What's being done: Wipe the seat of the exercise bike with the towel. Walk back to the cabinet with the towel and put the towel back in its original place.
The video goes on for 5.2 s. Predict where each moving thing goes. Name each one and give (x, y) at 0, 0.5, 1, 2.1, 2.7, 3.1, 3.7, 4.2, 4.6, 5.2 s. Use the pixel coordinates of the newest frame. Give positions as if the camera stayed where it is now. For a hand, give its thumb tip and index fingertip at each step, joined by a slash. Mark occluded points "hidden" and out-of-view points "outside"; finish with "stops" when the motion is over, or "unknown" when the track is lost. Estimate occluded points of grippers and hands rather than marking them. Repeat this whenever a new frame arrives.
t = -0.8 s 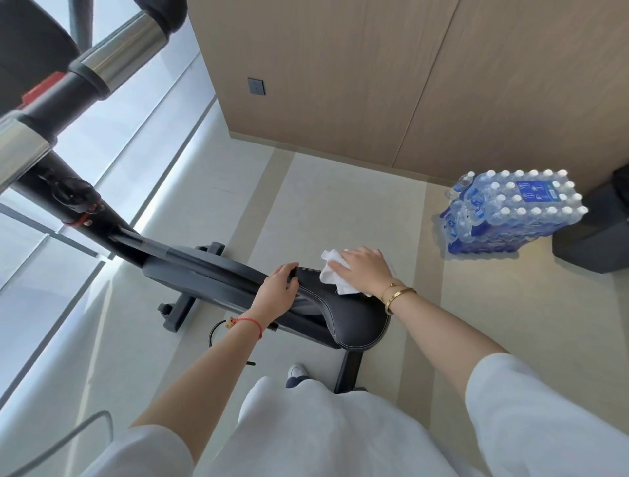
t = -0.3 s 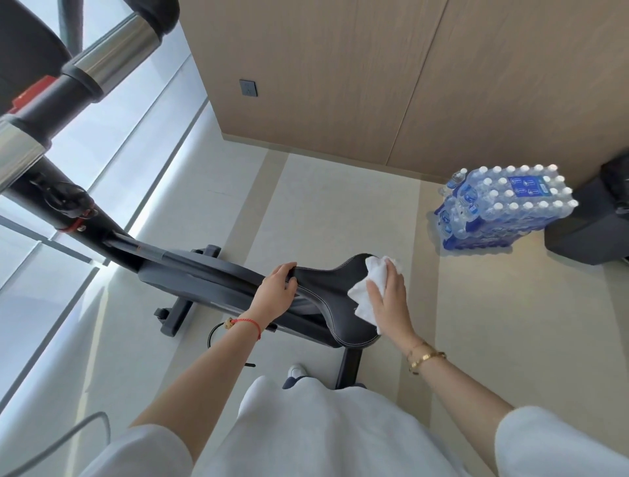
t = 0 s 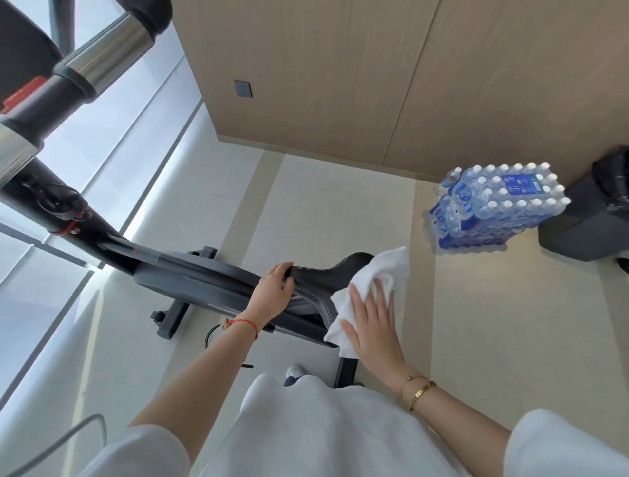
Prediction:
white towel: (367, 293) (359, 292) (351, 293) (547, 451) outside hidden hidden hidden hidden hidden
left hand: (289, 276)/(291, 260) (290, 276)/(291, 261) (289, 277)/(292, 262) (471, 342)/(486, 334) outside outside unknown
right hand: (344, 316)/(355, 285) (331, 325)/(335, 282) (326, 309)/(358, 261) (550, 426)/(560, 430) outside unknown

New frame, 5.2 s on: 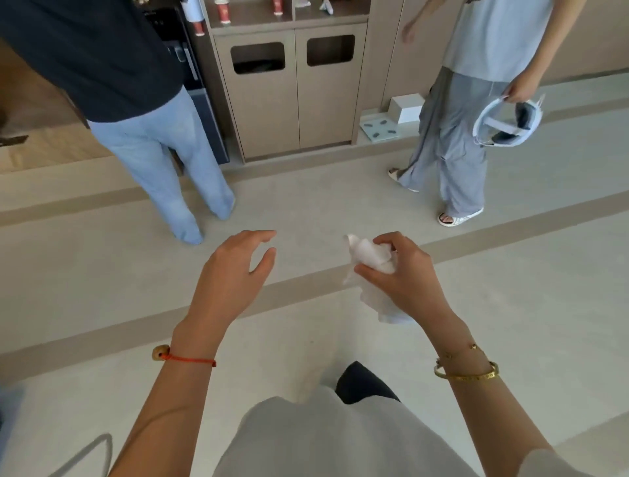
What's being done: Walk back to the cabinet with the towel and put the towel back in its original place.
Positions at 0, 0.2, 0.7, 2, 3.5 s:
white towel: (374, 274) (366, 201) (303, 118) (152, 20) outside
left hand: (270, 252)/(273, 236) (281, 186)/(282, 173) (234, 115)/(230, 107) (95, 5)/(96, 1) outside
right hand: (356, 270)/(374, 245) (350, 199)/(365, 179) (293, 120)/(297, 105) (143, 17)/(151, 7) outside

